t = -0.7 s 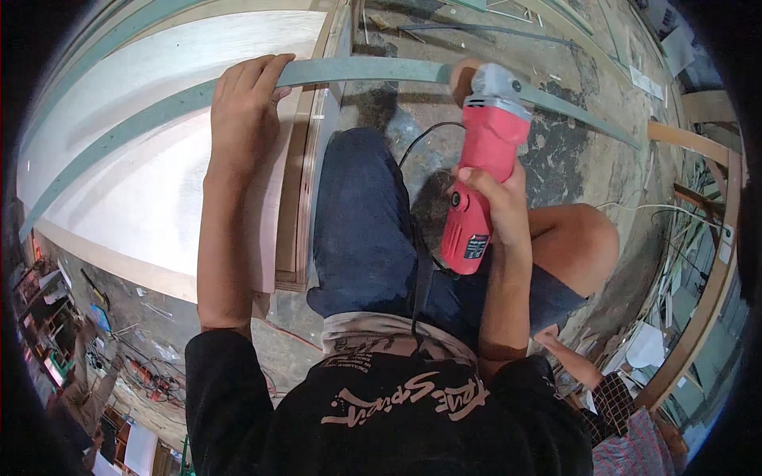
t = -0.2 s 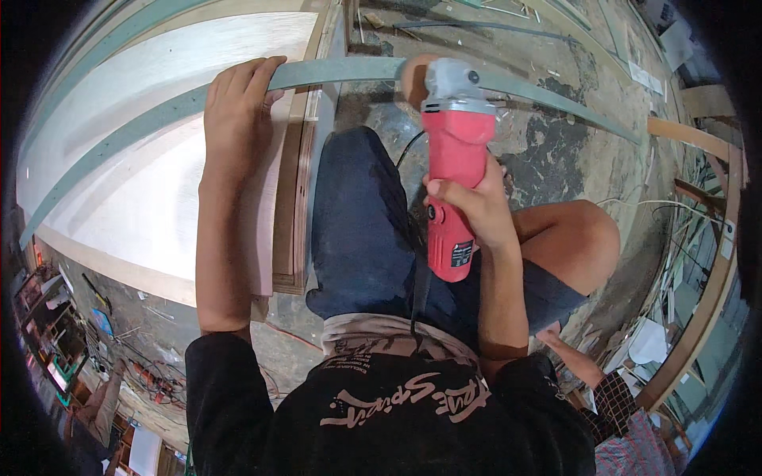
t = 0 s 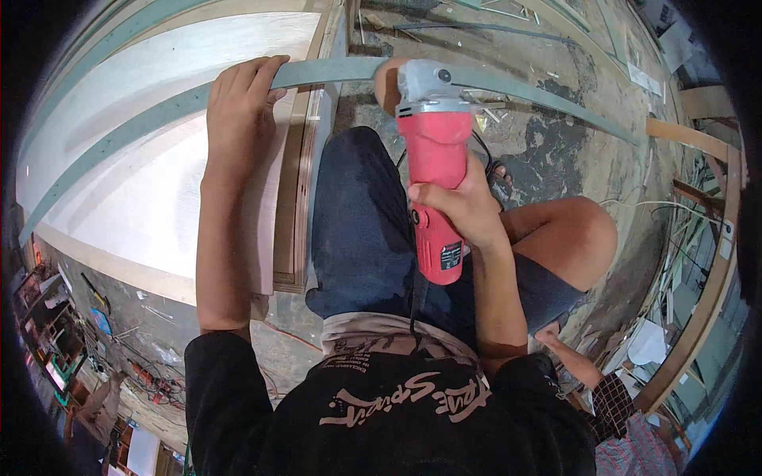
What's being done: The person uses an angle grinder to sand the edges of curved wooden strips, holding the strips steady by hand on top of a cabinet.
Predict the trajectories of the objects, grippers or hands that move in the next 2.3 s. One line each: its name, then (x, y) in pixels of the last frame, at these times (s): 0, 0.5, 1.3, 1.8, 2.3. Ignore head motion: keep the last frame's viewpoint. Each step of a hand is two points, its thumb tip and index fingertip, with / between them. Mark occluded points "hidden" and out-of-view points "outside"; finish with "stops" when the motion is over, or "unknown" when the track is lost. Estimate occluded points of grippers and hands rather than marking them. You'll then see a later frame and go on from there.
red angle grinder: (435, 163) (435, 163) (495, 159) (511, 160) (504, 160)
left hand: (277, 84)/(286, 53) (275, 85)/(285, 53) (276, 82)/(286, 52) (274, 84)/(283, 53) (258, 129)/(249, 111)
right hand: (411, 188)/(422, 156) (412, 183)/(419, 157) (472, 164)/(478, 148) (496, 160)/(495, 145) (492, 155)/(495, 136)

